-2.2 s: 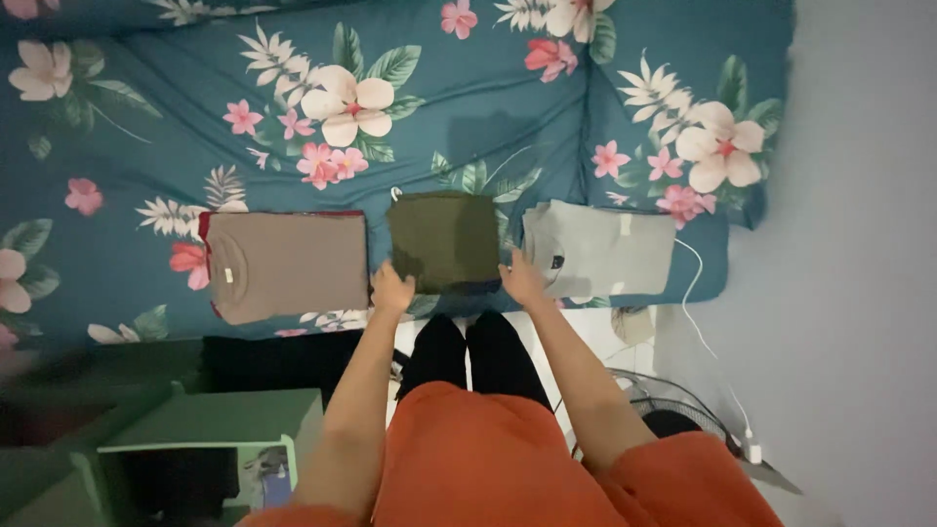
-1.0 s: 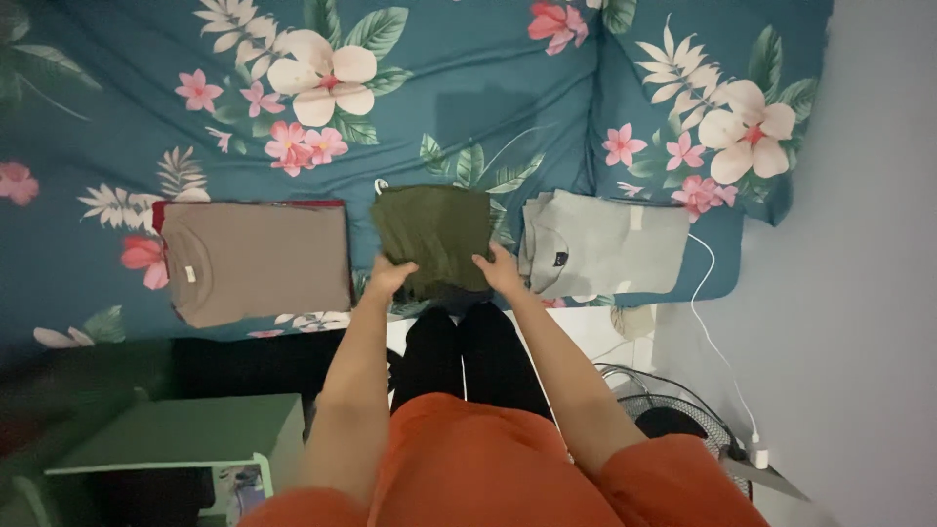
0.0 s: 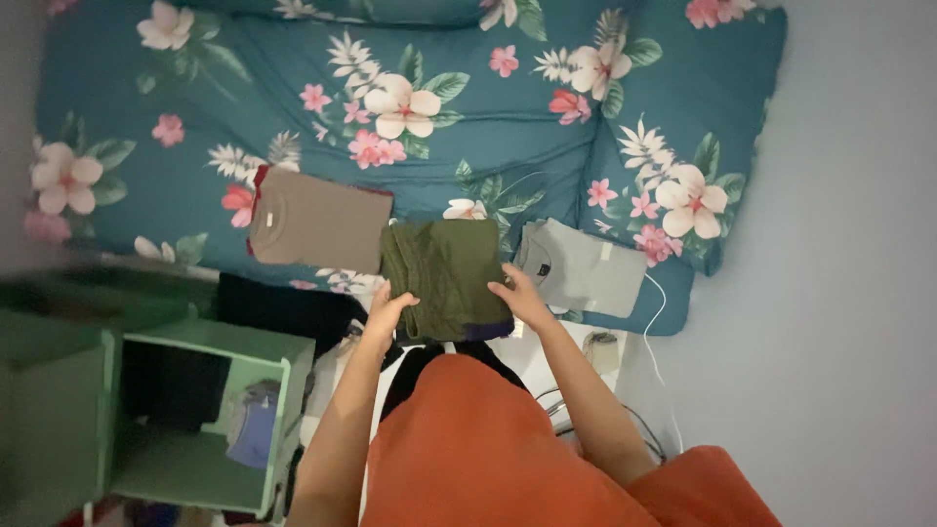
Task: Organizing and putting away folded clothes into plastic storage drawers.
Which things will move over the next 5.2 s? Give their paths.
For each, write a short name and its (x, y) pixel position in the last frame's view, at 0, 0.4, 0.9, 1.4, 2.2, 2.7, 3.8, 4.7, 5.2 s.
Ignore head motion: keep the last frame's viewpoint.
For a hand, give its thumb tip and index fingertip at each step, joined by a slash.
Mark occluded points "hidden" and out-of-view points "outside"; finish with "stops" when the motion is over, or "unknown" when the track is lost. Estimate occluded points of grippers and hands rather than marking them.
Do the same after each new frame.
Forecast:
stack of folded olive green and navy clothes: (447, 280) (400, 310) (307, 411) (259, 511) (234, 489) (220, 461) (182, 386) stops
left hand: (414, 300)/(412, 279) (374, 345)/(368, 320) (292, 459)/(282, 434) outside outside/(235, 520) (214, 513)/(208, 499) (173, 419)/(160, 418) (187, 411)/(162, 423) (198, 465)/(160, 466)
right hand: (489, 282)/(501, 264) (448, 307)/(442, 287) (345, 391)/(343, 374) (277, 479)/(274, 473) (222, 470)/(220, 458) (212, 434)/(210, 429) (179, 364)/(153, 361) (205, 364)/(185, 350) (222, 408)/(193, 388)

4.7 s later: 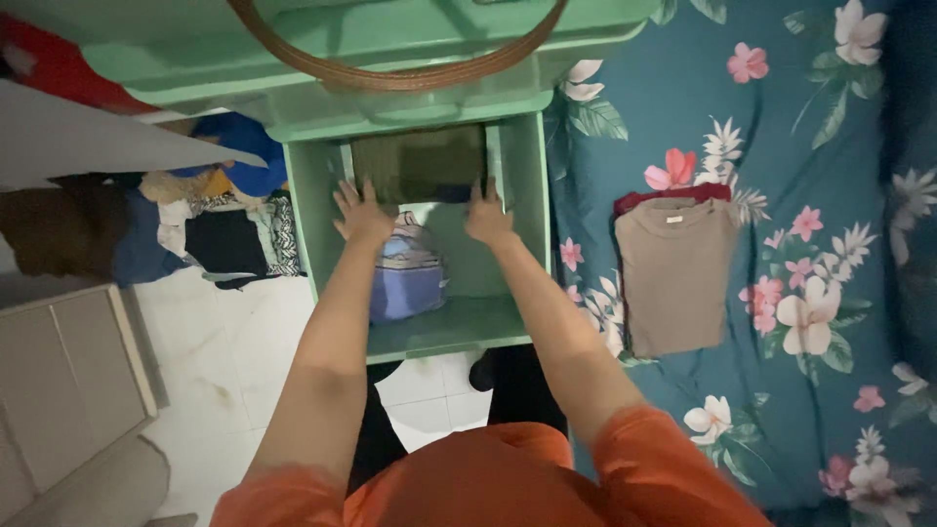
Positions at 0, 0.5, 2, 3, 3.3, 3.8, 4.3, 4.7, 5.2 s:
left hand: (398, 212)/(364, 177) (419, 344)/(404, 295) outside outside outside outside outside outside outside
right hand: (469, 213)/(477, 178) (499, 332)/(517, 285) outside outside outside outside outside/(539, 501) (477, 526)/(492, 484) (554, 332)/(552, 285)

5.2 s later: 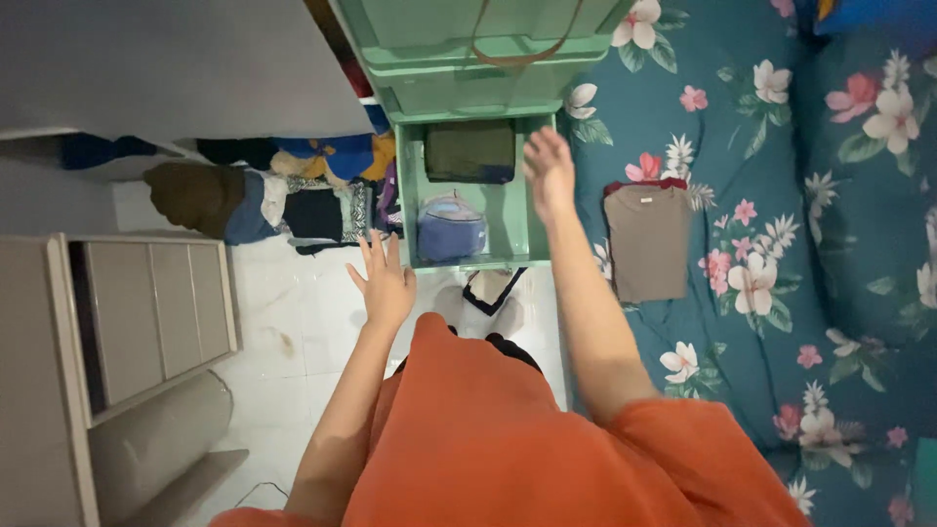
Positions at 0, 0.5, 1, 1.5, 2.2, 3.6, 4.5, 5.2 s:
green plastic drawer: (490, 21) (490, 21) (475, 3) (479, 2) (521, 24) (504, 106) (499, 134) (471, 134)
left hand: (407, 271)/(393, 235) (393, 277)/(373, 244) (394, 281)/(376, 250) (391, 290)/(373, 259) (403, 290)/(389, 259) (422, 285)/(413, 253) (424, 280)/(415, 251) (446, 271)/(447, 243)
right hand: (544, 149)/(543, 128) outside outside outside (531, 101)/(557, 53) (538, 225)/(557, 181) (540, 254)/(551, 229) (575, 275)/(575, 257)

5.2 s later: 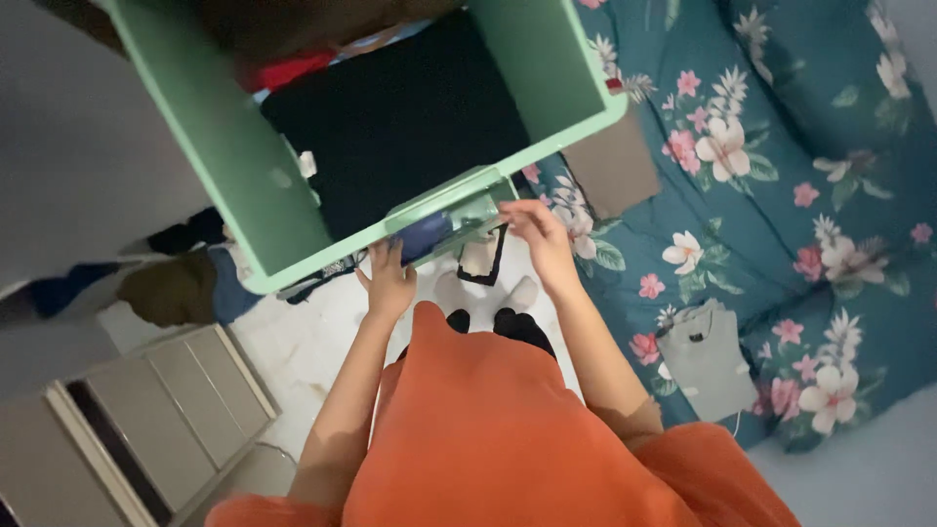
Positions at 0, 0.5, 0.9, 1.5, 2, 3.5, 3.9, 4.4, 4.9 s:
folded taupe t-shirts: (615, 165) (615, 165) (615, 165) (615, 165) (615, 165) (615, 165) (615, 165) (608, 142) (605, 143)
left hand: (410, 268)/(400, 242) (479, 253)/(476, 219) (557, 276)/(561, 241) (612, 301)/(620, 269) (628, 243)/(637, 210) (583, 164)/(570, 140) (560, 177)/(543, 167) (571, 147)/(557, 127) (558, 151)/(542, 158)
right hand: (519, 221)/(512, 203) (622, 282)/(660, 260) (671, 358)/(708, 348) (695, 410)/(727, 406) (700, 345)/(726, 343) (639, 238)/(639, 240) (626, 225)/(621, 228) (619, 201)/(616, 211) (631, 178)/(625, 187)

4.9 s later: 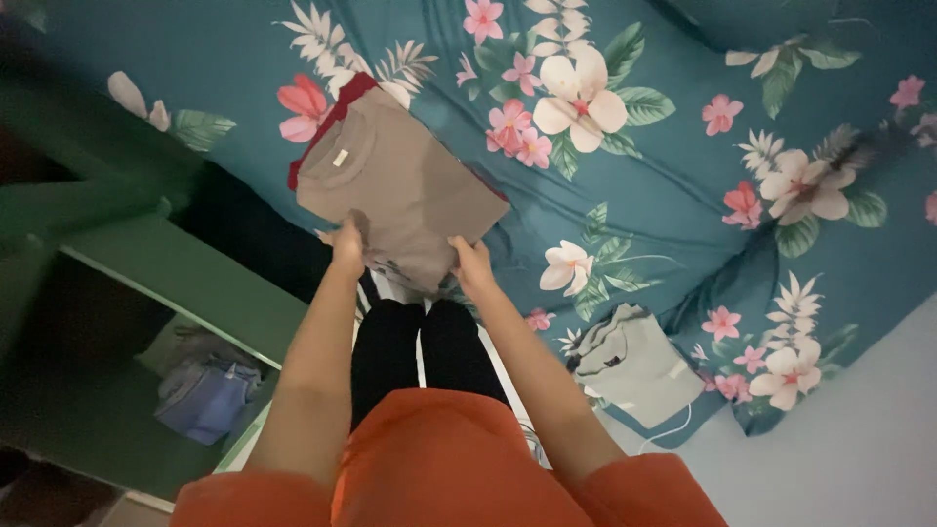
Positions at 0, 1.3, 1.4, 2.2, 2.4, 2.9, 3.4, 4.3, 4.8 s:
folded taupe t-shirts: (400, 190) (424, 380) (413, 418) outside outside outside outside outside outside
left hand: (350, 214)/(343, 217) (202, 422)/(221, 343) (146, 499)/(163, 393) outside outside outside outside outside outside
right hand: (452, 236)/(458, 232) (607, 411)/(596, 341) (622, 442)/(609, 362) outside outside outside unknown

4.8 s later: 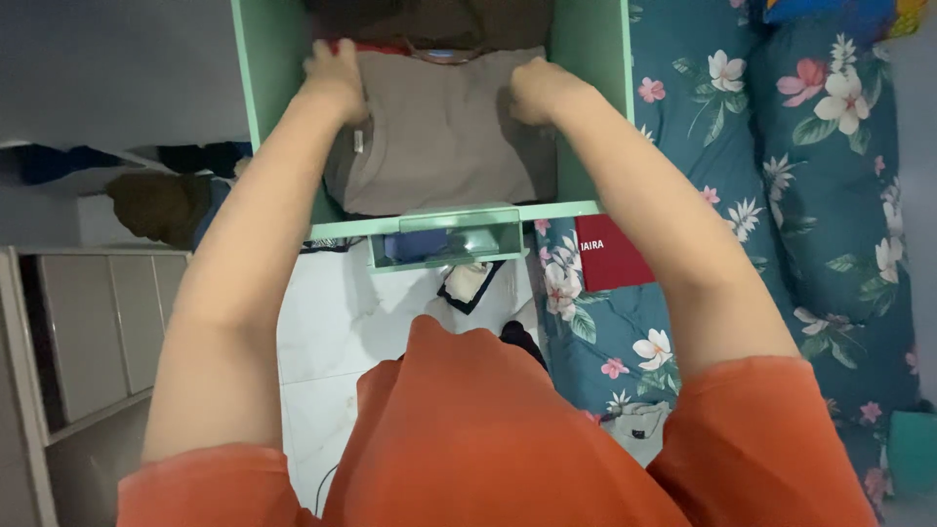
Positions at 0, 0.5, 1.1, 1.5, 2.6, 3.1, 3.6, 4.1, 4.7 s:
left hand: (361, 113)/(341, 42) (383, 173)/(378, 128) (404, 164)/(390, 186) (402, 170)/(382, 195) (407, 102)/(392, 41) (645, 164)/(660, 73) (761, 231)/(784, 184) (665, 228)/(668, 194) (606, 206)/(604, 174)
right hand: (523, 100)/(532, 99) (513, 159)/(496, 118) (506, 160)/(508, 163) (501, 145)/(499, 137) (524, 37)/(516, 20) (727, 170)/(761, 131) (724, 299)/(749, 286) (653, 336)/(652, 336) (605, 315)/(596, 317)

